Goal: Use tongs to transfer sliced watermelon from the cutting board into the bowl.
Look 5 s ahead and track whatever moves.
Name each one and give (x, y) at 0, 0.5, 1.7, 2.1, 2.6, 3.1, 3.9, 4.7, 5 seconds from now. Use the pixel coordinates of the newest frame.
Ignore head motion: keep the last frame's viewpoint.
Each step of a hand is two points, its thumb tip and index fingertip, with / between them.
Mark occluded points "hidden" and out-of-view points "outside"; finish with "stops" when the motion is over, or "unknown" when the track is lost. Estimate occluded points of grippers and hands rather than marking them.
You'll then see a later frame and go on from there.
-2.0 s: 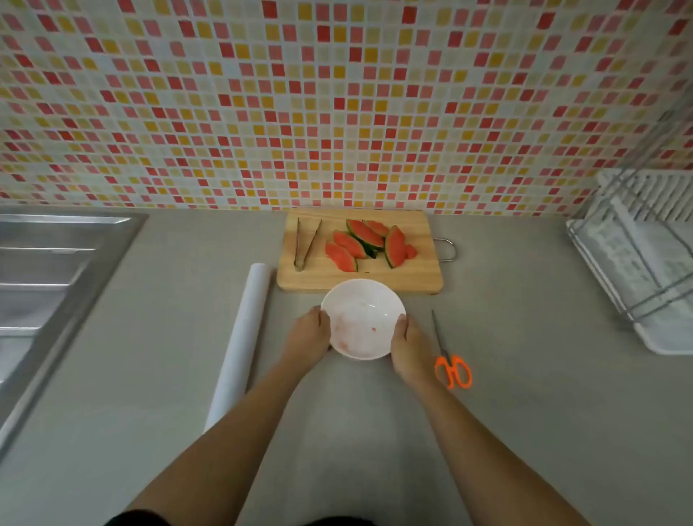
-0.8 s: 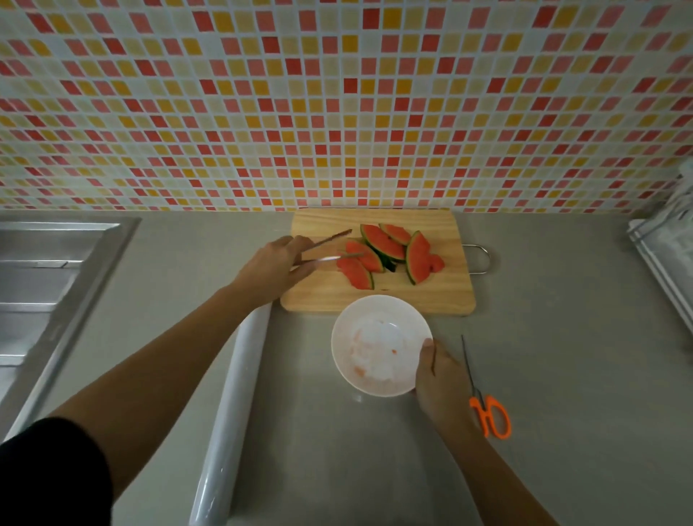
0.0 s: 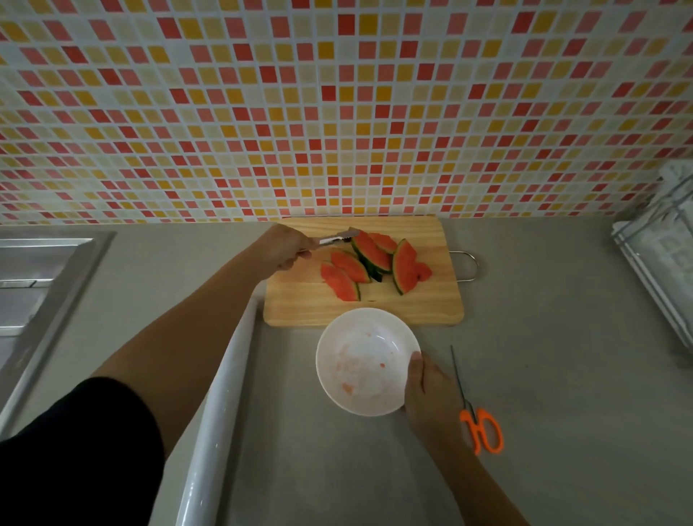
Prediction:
metal tongs: (329, 240) (339, 252) (370, 276) (385, 271) (318, 356) (327, 369) (314, 252) (315, 286) (315, 290)
long watermelon slice: (371, 251) (370, 247) (351, 364) stops
large watermelon slice with a nub: (406, 266) (406, 266) (406, 266) (414, 262) (364, 340) (367, 367) stops
watermelon slice with thick rind: (350, 266) (350, 266) (350, 266) (350, 266) (350, 266) (350, 266) (350, 266) (362, 295) (361, 295)
left hand: (316, 244)/(313, 252) (320, 259)/(321, 265) (357, 272)/(351, 284) (368, 273)/(367, 280) (289, 344)/(298, 353) (315, 352)/(310, 353) (301, 251)/(295, 266) (298, 284)/(299, 287) (297, 286)/(290, 301)
right hand: (417, 355)/(400, 368) (415, 353)/(399, 363) (417, 353)/(404, 379) (417, 354)/(405, 383) (423, 355)/(409, 388) (418, 358)/(405, 385) (419, 355)/(404, 375) (411, 419)/(425, 377) (416, 415)/(429, 374)

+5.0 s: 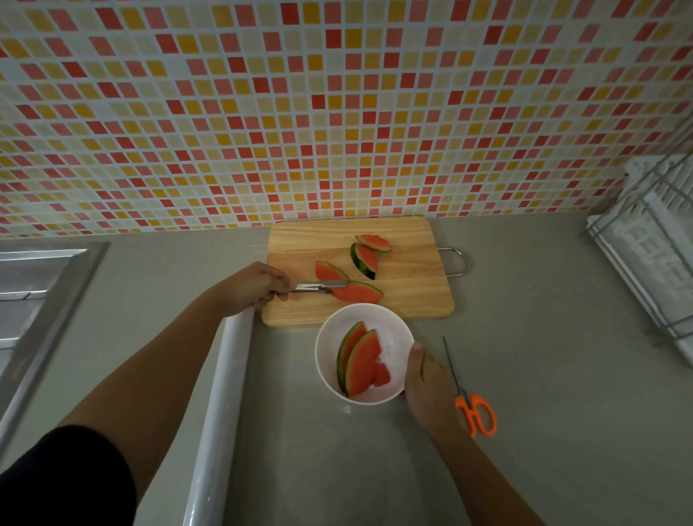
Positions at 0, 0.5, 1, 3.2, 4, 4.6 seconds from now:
metal tongs: (312, 287) (314, 322) (348, 395) (312, 251) (311, 297) (303, 289)
watermelon slice with thick rind: (356, 292) (369, 328) (389, 370) stops
left hand: (294, 285)/(288, 300) (290, 328)/(296, 334) (340, 399)/(338, 411) (305, 241)/(307, 237) (308, 303)/(297, 291) (293, 296)/(290, 293)
right hand: (414, 404)/(424, 364) (414, 347)/(405, 372) (417, 344)/(401, 362) (390, 395)/(409, 368) (415, 343)/(399, 368) (415, 344)/(402, 371)

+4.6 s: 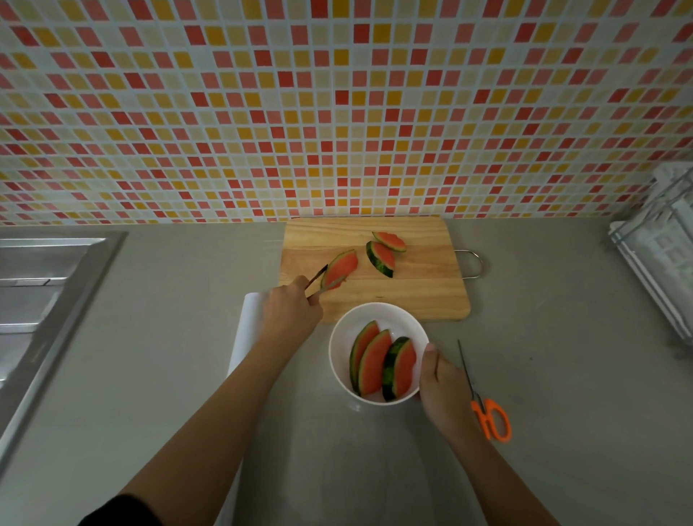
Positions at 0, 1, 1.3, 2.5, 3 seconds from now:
metal tongs: (318, 286) (320, 310) (351, 389) (344, 266) (345, 257)
watermelon slice: (339, 269) (351, 281) (380, 352) stops
watermelon slice with dark rind: (380, 258) (380, 258) (380, 258) (367, 254) (361, 247)
left hand: (309, 293)/(305, 290) (308, 328)/(306, 311) (355, 399)/(352, 369) (343, 276)/(340, 280) (339, 270)/(342, 276)
right hand: (430, 345)/(415, 372) (430, 345)/(418, 374) (432, 342)/(414, 366) (405, 365)/(408, 363) (427, 346)/(414, 365)

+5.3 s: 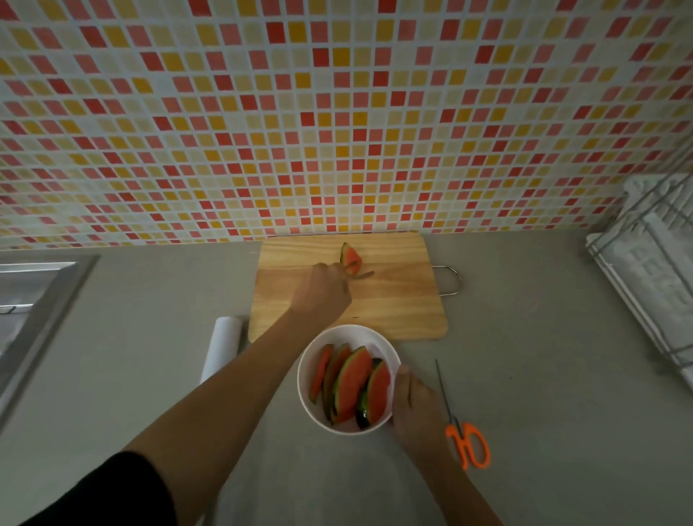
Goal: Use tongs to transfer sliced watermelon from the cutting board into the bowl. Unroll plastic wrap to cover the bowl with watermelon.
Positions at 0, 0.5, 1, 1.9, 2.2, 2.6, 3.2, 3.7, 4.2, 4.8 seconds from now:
white bowl: (349, 380) (349, 379) (350, 378) (350, 375) (353, 378) (354, 382) (352, 383) (357, 446) (361, 433) (351, 462)
metal tongs: (349, 275) (325, 273) (323, 273) (315, 398) (296, 281) (291, 270) (280, 285) stops
roll of plastic wrap: (210, 418) (210, 418) (210, 418) (210, 418) (210, 418) (210, 418) (210, 418) (210, 418) (219, 414) (238, 357)
small watermelon slice: (350, 259) (352, 261) (345, 261) (365, 375) (370, 399) stops
left hand: (340, 278)/(337, 275) (326, 275)/(327, 272) (314, 281)/(319, 265) (300, 409)/(314, 383) (290, 282)/(281, 281) (282, 287)/(283, 287) (292, 315)/(300, 344) (301, 417)/(318, 448) (193, 423)/(189, 435) (222, 382)/(219, 380)
right hand: (398, 372)/(389, 387) (399, 370)/(389, 391) (403, 368)/(391, 396) (404, 363)/(387, 394) (403, 366)/(389, 400) (399, 371)/(389, 393) (402, 371)/(395, 407) (411, 427)/(407, 477) (412, 425)/(404, 462) (371, 449)/(364, 423)

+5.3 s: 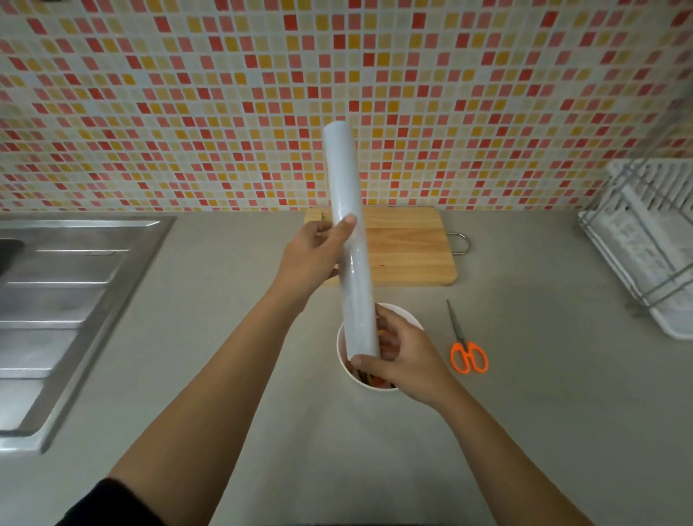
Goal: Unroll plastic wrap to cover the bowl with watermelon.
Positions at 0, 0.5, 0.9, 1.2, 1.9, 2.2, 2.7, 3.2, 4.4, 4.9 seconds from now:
roll of plastic wrap: (351, 241) (363, 241) (339, 219) (342, 212) (346, 208) (351, 224) (357, 231) (368, 243) (366, 274) (372, 280)
left hand: (347, 218)/(338, 227) (346, 241)/(362, 259) (337, 229)/(354, 232) (346, 230)/(357, 230) (352, 231)/(357, 227) (355, 244)/(357, 239) (371, 247)/(366, 243) (379, 261)/(371, 252) (371, 290)/(369, 285) (380, 297)/(377, 291)
right hand: (350, 363)/(359, 308) (369, 361)/(364, 312) (379, 327)/(383, 302) (391, 315)/(387, 315) (391, 319)/(391, 315) (390, 330)/(387, 340) (411, 342)/(410, 342) (404, 362)/(406, 362) (394, 346)/(393, 352) (400, 329)/(398, 335)

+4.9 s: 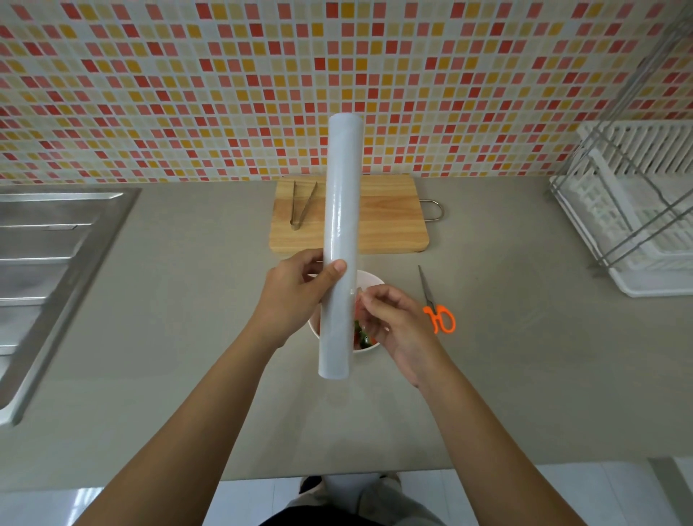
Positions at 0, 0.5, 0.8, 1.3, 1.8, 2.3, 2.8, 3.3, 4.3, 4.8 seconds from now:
roll of plastic wrap: (341, 246) (340, 263) (344, 271) (342, 278) (344, 283) (347, 295) (347, 286) (347, 285) (350, 285) (334, 282)
left hand: (342, 260)/(340, 254) (341, 271)/(339, 266) (345, 280)/(343, 274) (343, 287)/(340, 281) (345, 294)/(343, 286) (349, 306)/(347, 298) (349, 296)/(345, 288) (346, 295)/(342, 285) (351, 288)/(343, 279) (341, 281)/(329, 275)
right hand: (363, 291)/(360, 296) (361, 263)/(358, 268) (361, 256)/(360, 255) (356, 247)/(359, 245) (359, 237)/(360, 229) (361, 227)/(362, 228) (366, 206)/(366, 209) (369, 198)/(372, 202) (386, 175)/(383, 173) (405, 223)/(397, 219)

